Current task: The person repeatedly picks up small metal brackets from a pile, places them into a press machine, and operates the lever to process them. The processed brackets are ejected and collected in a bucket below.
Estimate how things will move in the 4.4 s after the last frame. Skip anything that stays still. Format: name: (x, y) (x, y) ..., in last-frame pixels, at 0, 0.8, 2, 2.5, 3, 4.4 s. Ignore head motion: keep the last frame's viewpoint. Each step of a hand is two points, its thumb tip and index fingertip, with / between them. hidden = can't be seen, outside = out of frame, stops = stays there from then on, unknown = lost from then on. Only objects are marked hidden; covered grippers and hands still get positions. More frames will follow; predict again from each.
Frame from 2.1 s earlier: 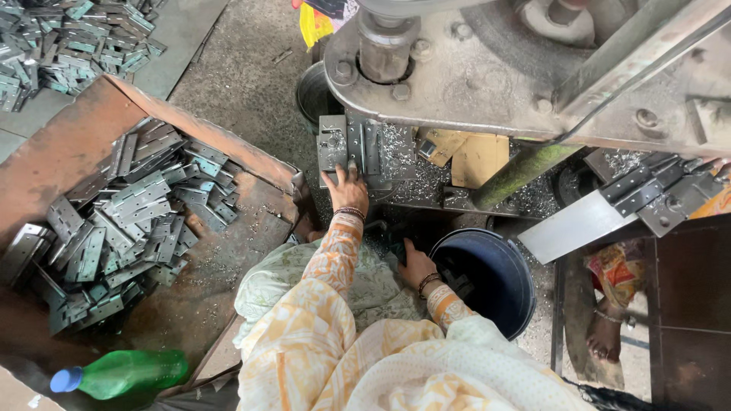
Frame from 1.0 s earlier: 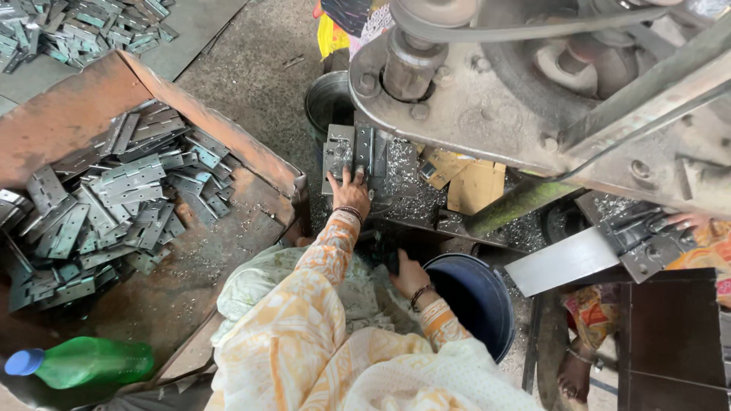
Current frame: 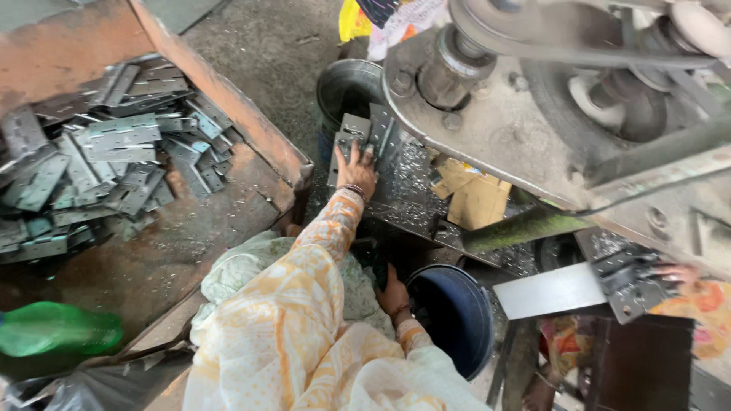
steel hinge bracket: (192, 168) (192, 168) (212, 185) (268, 185) (375, 182) (382, 156)
cloth-wrapped machine lever: (379, 271) (382, 260) (379, 249) (384, 256) (385, 255) (384, 266)
left hand: (376, 171)/(372, 157) (225, 204)/(216, 198) (210, 204)/(194, 203) (243, 212)/(232, 193) (364, 208)/(355, 196) (378, 186)/(372, 177)
right hand: (375, 282)/(391, 256) (391, 274)/(402, 251) (391, 269)/(401, 246) (387, 274)/(399, 253) (384, 271)/(398, 253) (381, 279)/(397, 254)

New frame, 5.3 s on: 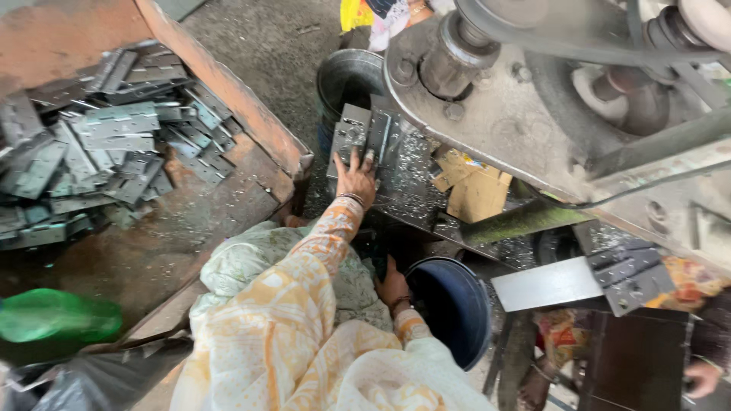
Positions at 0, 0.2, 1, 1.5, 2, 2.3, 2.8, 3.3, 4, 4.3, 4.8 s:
steel hinge bracket: (383, 139) (382, 136) (385, 118) (376, 160) (373, 173) (400, 177) (387, 174) (377, 155) (380, 149) (381, 140) (379, 140)
cloth-wrapped machine lever: (378, 263) (377, 258) (378, 252) (381, 243) (385, 243) (388, 241) (388, 241) (384, 233) (380, 251) (378, 258) (381, 249)
left hand: (375, 177)/(374, 162) (375, 176)/(375, 160) (377, 150)/(375, 135) (363, 198)/(359, 188) (370, 197)/(372, 187) (374, 177)/(374, 172) (358, 173)/(355, 149) (369, 191)/(366, 178) (370, 182)/(365, 174) (376, 174)/(372, 166) (373, 181)/(367, 169)
right hand: (375, 273)/(391, 249) (375, 272)/(391, 247) (374, 266)/(390, 241) (380, 258)/(393, 240) (382, 246)/(394, 234) (412, 207)/(414, 201) (398, 196)/(405, 191) (383, 244)/(396, 219) (380, 268)/(394, 243) stops

